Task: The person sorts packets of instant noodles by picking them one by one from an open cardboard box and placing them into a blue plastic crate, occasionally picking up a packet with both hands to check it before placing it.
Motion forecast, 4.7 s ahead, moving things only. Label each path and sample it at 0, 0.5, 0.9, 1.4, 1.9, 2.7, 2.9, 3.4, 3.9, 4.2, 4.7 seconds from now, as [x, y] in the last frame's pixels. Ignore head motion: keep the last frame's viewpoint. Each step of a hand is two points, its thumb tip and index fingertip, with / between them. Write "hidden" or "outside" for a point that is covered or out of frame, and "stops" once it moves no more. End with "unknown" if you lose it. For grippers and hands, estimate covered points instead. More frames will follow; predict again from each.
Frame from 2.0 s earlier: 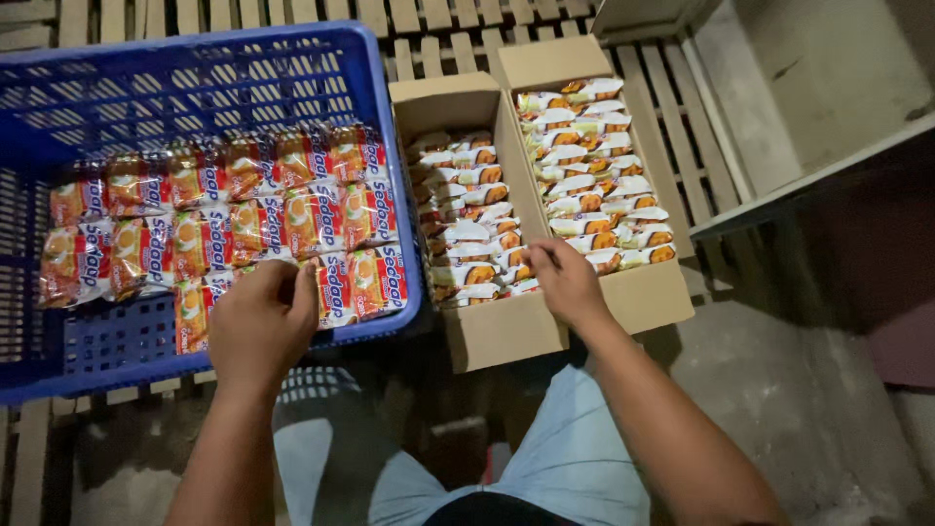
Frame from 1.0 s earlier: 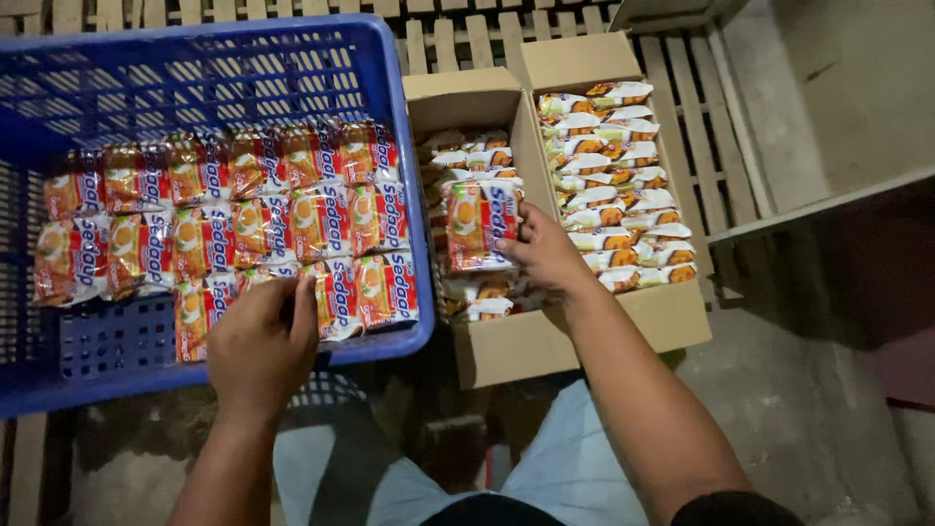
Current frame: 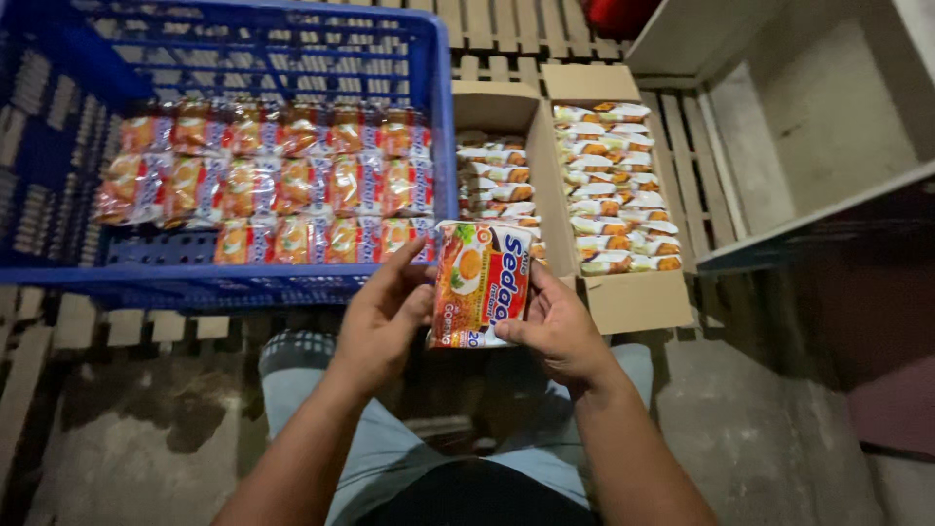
red and white Sedaap noodle packet: [481, 285] [343, 228] [164, 192] [192, 263] [201, 273] [181, 258] stops
left hand: [428, 299]/[422, 248] [290, 245]/[271, 193] [97, 190]/[98, 152] [146, 271]/[160, 260] [173, 276]/[160, 281] [138, 285]/[131, 276] [155, 249]/[151, 246] [363, 247]/[352, 258] [353, 234]/[333, 240] [340, 235]/[328, 237] [346, 228]/[334, 236]
right hand: [492, 338]/[500, 270] [435, 245]/[445, 200] [405, 224]/[434, 165] [438, 233]/[451, 178] [442, 237]/[453, 168] [424, 226]/[429, 162] [422, 221]/[435, 163] [447, 210]/[459, 172] [553, 241]/[551, 240] [515, 226]/[513, 248] [495, 246]/[500, 252]

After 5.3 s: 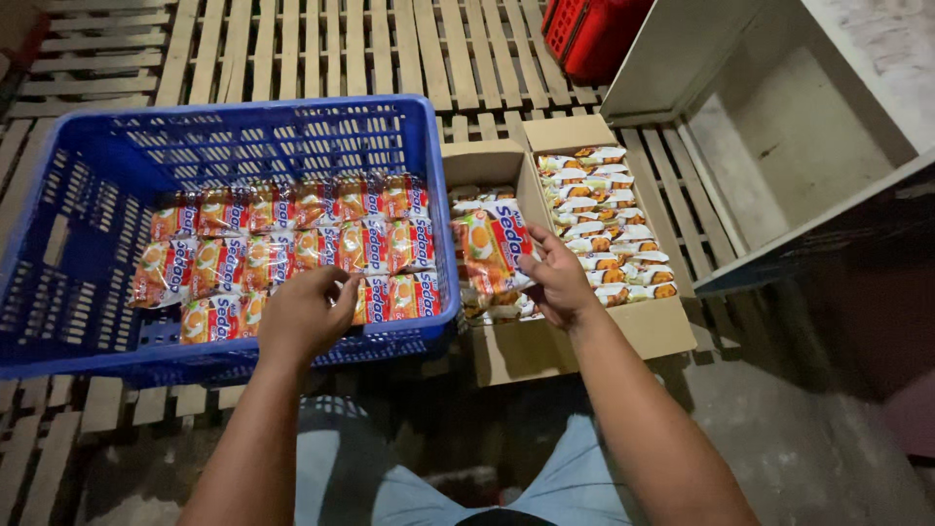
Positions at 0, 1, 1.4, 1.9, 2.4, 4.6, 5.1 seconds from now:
red and white Sedaap noodle packet: [492, 250] [373, 258] [346, 269] [134, 282] [117, 331] hidden hidden
left hand: [360, 292]/[353, 292] [339, 274]/[343, 249] [331, 277]/[319, 245] [116, 280]/[130, 253] [111, 310]/[126, 298] [185, 306]/[189, 307] [181, 302]/[186, 303]
right hand: [520, 267]/[525, 236] [411, 276]/[410, 242] [406, 279]/[402, 245] [406, 287]/[404, 255] [444, 294]/[434, 255] unknown

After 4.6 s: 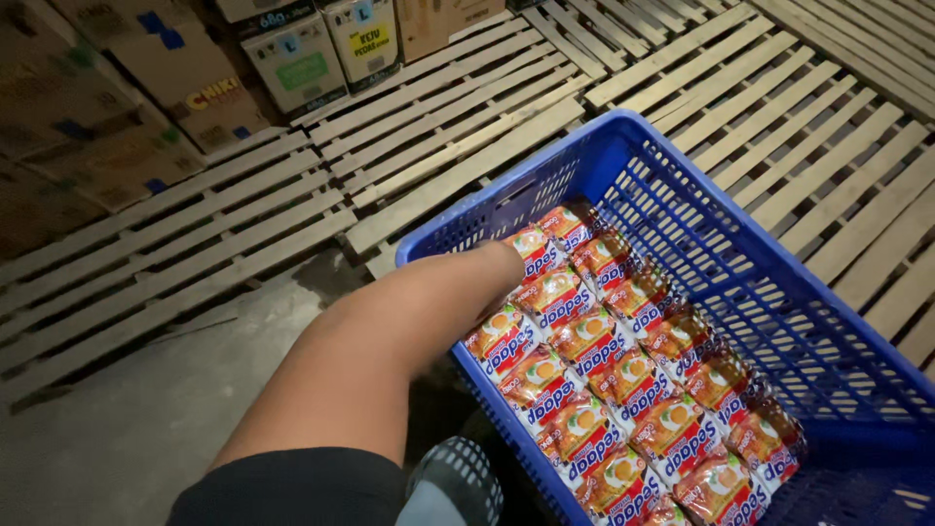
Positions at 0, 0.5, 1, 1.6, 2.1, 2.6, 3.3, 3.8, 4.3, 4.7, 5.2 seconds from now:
red and white Sedaap noodle packet: hidden hidden hidden hidden outside outside outside outside [448, 392] [576, 406] [723, 425]
blue plastic crate: [665, 351] [665, 351] [665, 351] [665, 351] [665, 351] [665, 351] [665, 351] [665, 351] [636, 387] [635, 379] [624, 373]
left hand: [512, 282]/[511, 281] [517, 283]/[516, 282] [602, 372]/[584, 344] unknown

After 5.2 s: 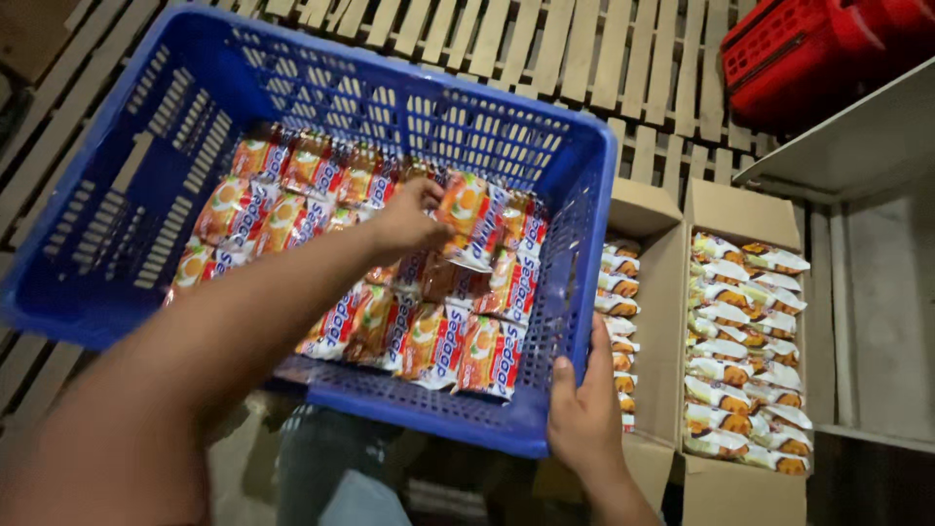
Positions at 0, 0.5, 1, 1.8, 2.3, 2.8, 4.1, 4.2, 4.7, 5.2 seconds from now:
red and white Sedaap noodle packet: [470, 219] [529, 215] stops
red and white Sedaap noodle packet: hidden hidden hidden hidden hidden [597, 390] [611, 425] [605, 434] [441, 298] [384, 193]
blue plastic crate: [336, 234] [343, 237] [347, 236] [338, 215] [342, 209] [342, 209] [342, 209] [342, 209] [342, 209] [328, 237]
left hand: [449, 244]/[445, 212] [518, 243]/[509, 204] [524, 255]/[530, 211] [438, 409]/[443, 390] [422, 367]/[385, 360] [411, 350]/[383, 349] [530, 455]/[515, 390] [553, 481]/[531, 381] [426, 357]/[376, 260] [368, 223]/[350, 170]
right hand: [566, 366]/[597, 322] [574, 371]/[607, 333] [571, 368]/[596, 327] [573, 347]/[591, 312] [657, 413]/[662, 398] [588, 394]/[601, 410] [615, 500]/[662, 411] [605, 503]/[656, 408] [584, 358]/[626, 317] [570, 357]/[572, 318]

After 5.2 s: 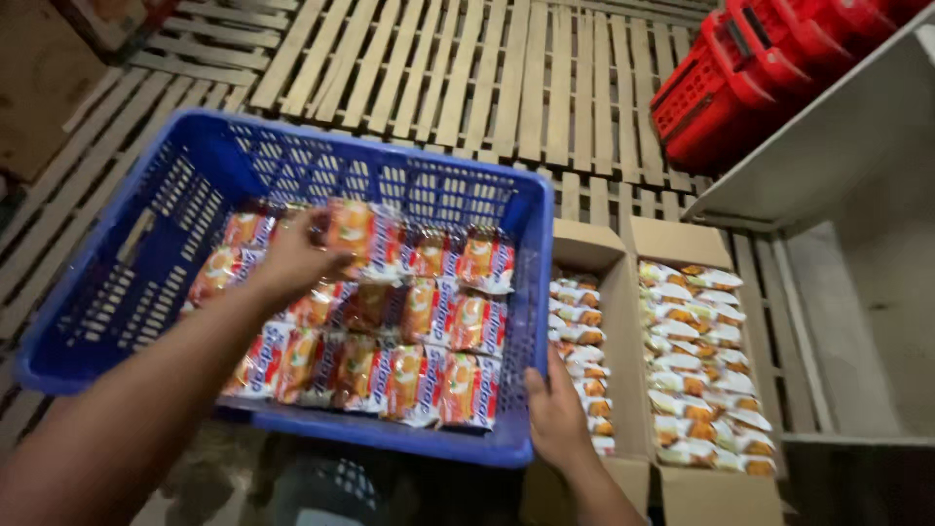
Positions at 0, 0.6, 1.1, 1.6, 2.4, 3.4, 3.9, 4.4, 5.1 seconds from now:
red and white Sedaap noodle packet: [364, 240] [437, 245] [450, 251] stops
blue plastic crate: [314, 285] [321, 285] [325, 287] [320, 280] [325, 264] stops
left hand: [350, 264]/[334, 222] [431, 259]/[417, 233] [434, 281]/[446, 245] [417, 302]/[439, 256] [423, 378]/[397, 367] [408, 381]/[368, 410] unknown
right hand: [532, 375]/[534, 343] [537, 375]/[540, 343] [539, 379]/[546, 350] [536, 373]/[541, 345] [562, 425]/[557, 405] [629, 365]/[624, 348] [586, 288]/[583, 288] [587, 304]/[577, 302] [614, 389]/[626, 324]

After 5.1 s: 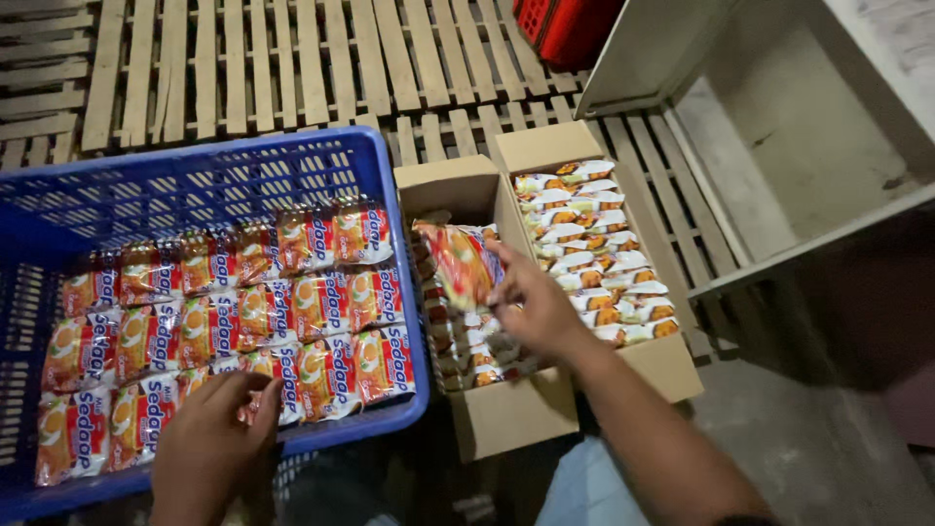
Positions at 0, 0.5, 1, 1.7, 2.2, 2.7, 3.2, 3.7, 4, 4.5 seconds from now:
red and white Sedaap noodle packet: [462, 264] [412, 409] [368, 408] [178, 288] [262, 250] stops
blue plastic crate: [190, 321] [190, 321] [190, 321] [212, 320] [207, 332] [202, 330] [189, 320] [186, 323] [179, 320] [179, 320]
left hand: [282, 397]/[273, 402] [400, 448]/[354, 370] [361, 451]/[305, 377] [156, 316]/[142, 289] [244, 259]/[234, 250] [247, 263]/[250, 265] [292, 390]/[281, 405] [285, 417]/[271, 419] [271, 409]/[256, 421] [286, 383]/[258, 425]
right hand: [498, 317]/[490, 249] [454, 478]/[458, 488] [436, 488]/[437, 405] [415, 343]/[453, 284] [419, 345]/[464, 283] [426, 342]/[464, 282] [421, 337]/[427, 292] [420, 331]/[425, 288] [435, 324]/[434, 312] [502, 279]/[500, 270]

